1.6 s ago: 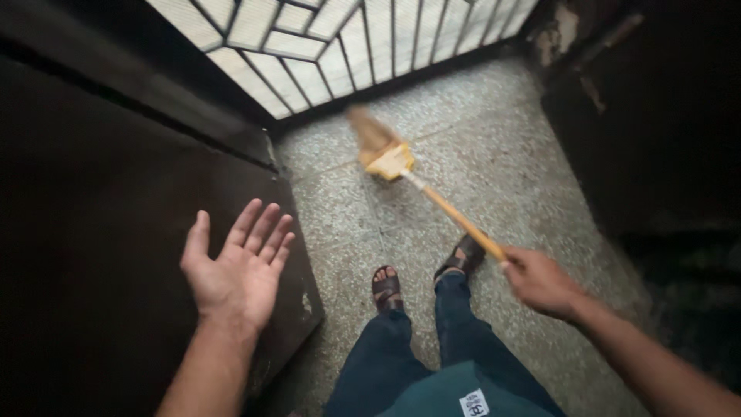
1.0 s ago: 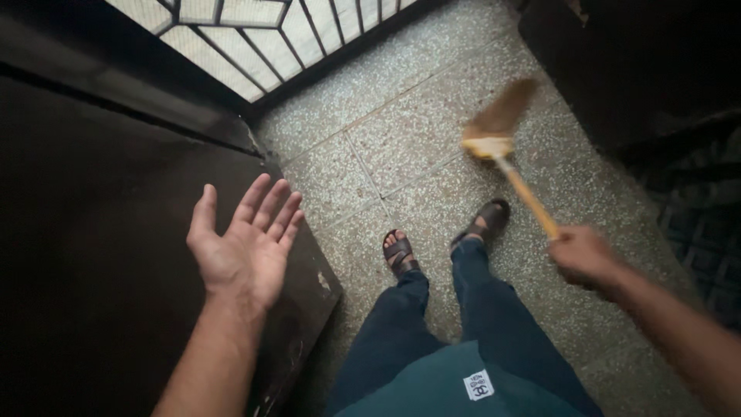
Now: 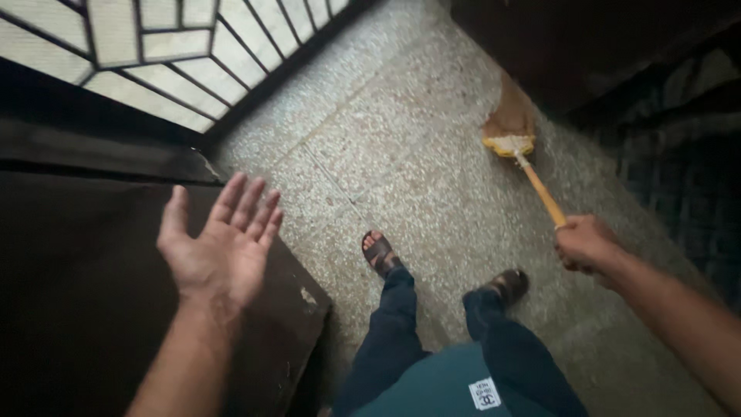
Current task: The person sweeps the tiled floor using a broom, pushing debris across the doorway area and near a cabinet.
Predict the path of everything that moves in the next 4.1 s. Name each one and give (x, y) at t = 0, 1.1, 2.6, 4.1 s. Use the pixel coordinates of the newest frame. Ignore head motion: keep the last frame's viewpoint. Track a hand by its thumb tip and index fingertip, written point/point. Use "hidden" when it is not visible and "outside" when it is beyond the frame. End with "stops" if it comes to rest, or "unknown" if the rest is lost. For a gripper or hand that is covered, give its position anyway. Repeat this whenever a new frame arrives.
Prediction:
broom with yellow handle: (522, 161) (504, 153) (481, 192) (472, 195)
left hand: (179, 191)/(245, 175) (200, 176)/(261, 164) (197, 189)/(261, 177) (240, 180)/(299, 174)
right hand: (558, 235)/(554, 238) (542, 229)/(530, 226) (516, 274)/(509, 273) (525, 277)/(517, 274)

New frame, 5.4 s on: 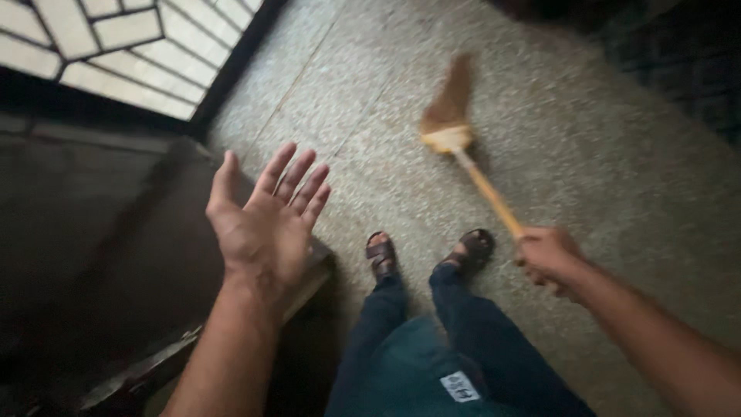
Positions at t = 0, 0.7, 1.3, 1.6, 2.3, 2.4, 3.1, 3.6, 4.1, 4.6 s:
broom with yellow handle: (463, 159) (556, 151) (431, 194) (372, 196) (555, 165) (515, 162) (395, 139) (485, 157) (359, 182) (523, 125)
left hand: (227, 158)/(295, 147) (265, 149)/(321, 141) (245, 161)/(306, 138) (201, 168)/(273, 141) (178, 207)/(250, 182) (172, 210)/(243, 183) (143, 242)/(213, 207) (160, 219)/(231, 185) (168, 215)/(236, 182) (168, 209)/(242, 176)
right hand: (525, 246)/(520, 252) (587, 250)/(582, 243) (470, 293)/(467, 291) (440, 258)/(432, 248) (602, 231)/(594, 232) (567, 240)/(560, 242) (490, 215)/(484, 199) (542, 241)/(536, 231) (474, 242)/(460, 223) (564, 197)/(558, 202)

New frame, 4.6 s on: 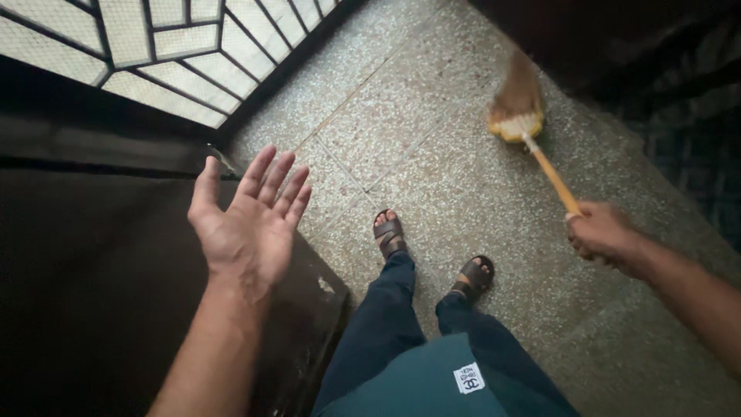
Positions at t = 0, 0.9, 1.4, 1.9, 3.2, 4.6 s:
broom with yellow handle: (531, 144) (461, 108) (376, 159) (380, 50) (210, 380) (219, 375)
left hand: (209, 161)/(275, 147) (157, 178)/(231, 158) (119, 197)/(197, 166) (90, 197)/(168, 159) outside outside
right hand: (564, 213)/(557, 219) (546, 210)/(547, 192) (452, 234)/(450, 225) (484, 129)/(483, 119) (256, 315)/(251, 321) (210, 303)/(216, 304)

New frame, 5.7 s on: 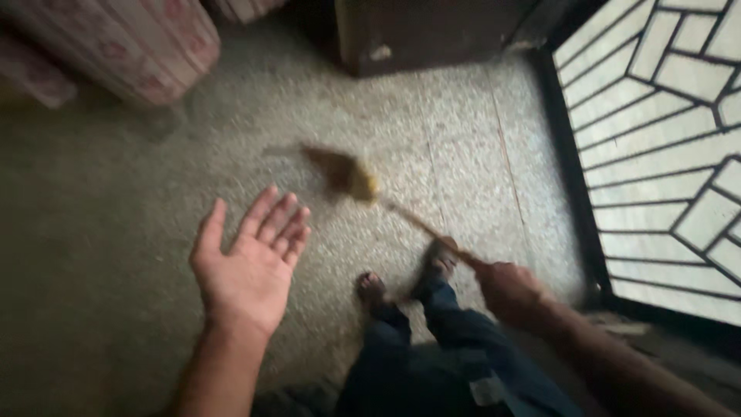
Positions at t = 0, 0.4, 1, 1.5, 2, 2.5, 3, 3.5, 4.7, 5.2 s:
broom with yellow handle: (389, 204) (371, 245) (485, 179) (376, 198) (438, 151) (480, 110) (380, 146) (492, 99) (471, 81) (455, 54)
left hand: (217, 200)/(277, 187) (223, 201)/(282, 187) (209, 205)/(267, 188) (231, 135)/(283, 130) (241, 95)/(288, 104) (241, 76)/(286, 85) (246, 53)/(290, 63) (265, 27)/(306, 39) (291, 8)/(330, 24) (288, 7)/(325, 22)
right hand: (486, 285)/(478, 266) (461, 292)/(450, 284) (552, 261)/(547, 240) (466, 238)/(457, 220) (531, 203)/(514, 186) (540, 171)/(534, 165) (465, 176)/(462, 182) (571, 161)/(567, 158) (548, 131)/(539, 125) (524, 108)/(515, 108)

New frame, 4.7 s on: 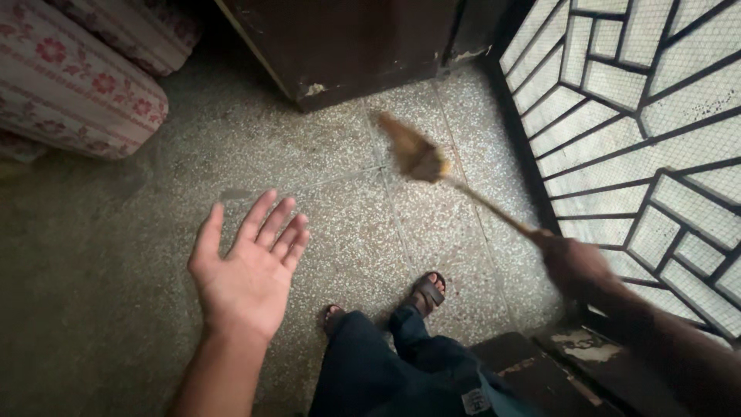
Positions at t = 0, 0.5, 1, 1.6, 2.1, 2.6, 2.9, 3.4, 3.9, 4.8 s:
broom with yellow handle: (455, 183) (436, 170) (336, 221) (422, 172) (318, 202) (381, 170) (400, 196) (390, 193) (384, 229) (515, 352)
left hand: (215, 207)/(275, 193) (210, 205)/(269, 189) (204, 203)/(269, 184) (164, 200)/(231, 184) (183, 184)/(249, 173) (160, 179)/(231, 168) (172, 167)/(239, 163) (185, 142)/(239, 148) (250, 157)/(298, 163) (405, 184)/(425, 198)
right hand: (546, 253)/(534, 239) (520, 247)/(508, 238) (425, 265)/(415, 257) (493, 246)/(489, 242) (423, 267)/(413, 248) (452, 252)/(447, 242) (470, 286)/(462, 293) (454, 275)/(455, 279) (461, 299)/(450, 289) outside

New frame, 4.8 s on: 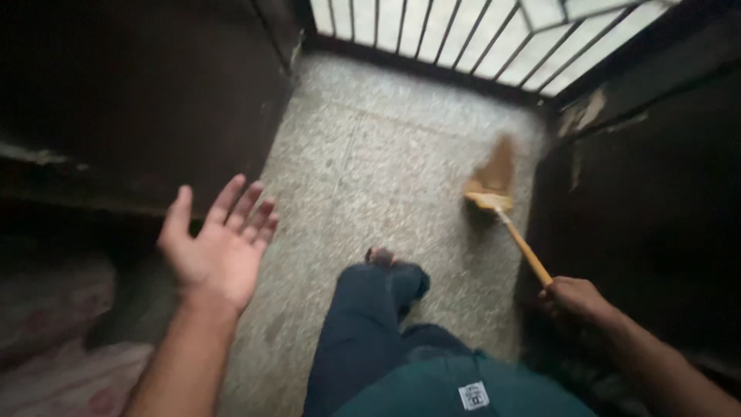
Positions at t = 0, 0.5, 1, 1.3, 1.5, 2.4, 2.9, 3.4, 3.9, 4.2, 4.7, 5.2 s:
broom with yellow handle: (504, 218) (449, 220) (539, 244) (564, 275) (528, 251) (574, 278) (503, 254) (537, 212) (569, 289) (509, 225) (567, 225) (552, 235)
left hand: (184, 188)/(242, 180) (255, 190)/(308, 186) (354, 182)/(380, 190) (428, 148)/(438, 159) (456, 139)/(461, 153) (485, 131)/(480, 156) (486, 117)/(480, 144) (478, 108)/(471, 136) (486, 113)/(485, 141) (489, 111)/(487, 140) (492, 91)/(491, 120) (504, 93)/(501, 123)
right hand: (544, 286)/(540, 293) (506, 289)/(497, 293) (578, 340)/(568, 333) (582, 361)/(575, 358) (552, 341)/(546, 332) (584, 353)/(571, 349) (516, 336)/(509, 329) (568, 320)/(559, 305) (566, 363)/(562, 360) (527, 309)/(512, 302) (587, 330)/(578, 322) (565, 324)/(555, 319)

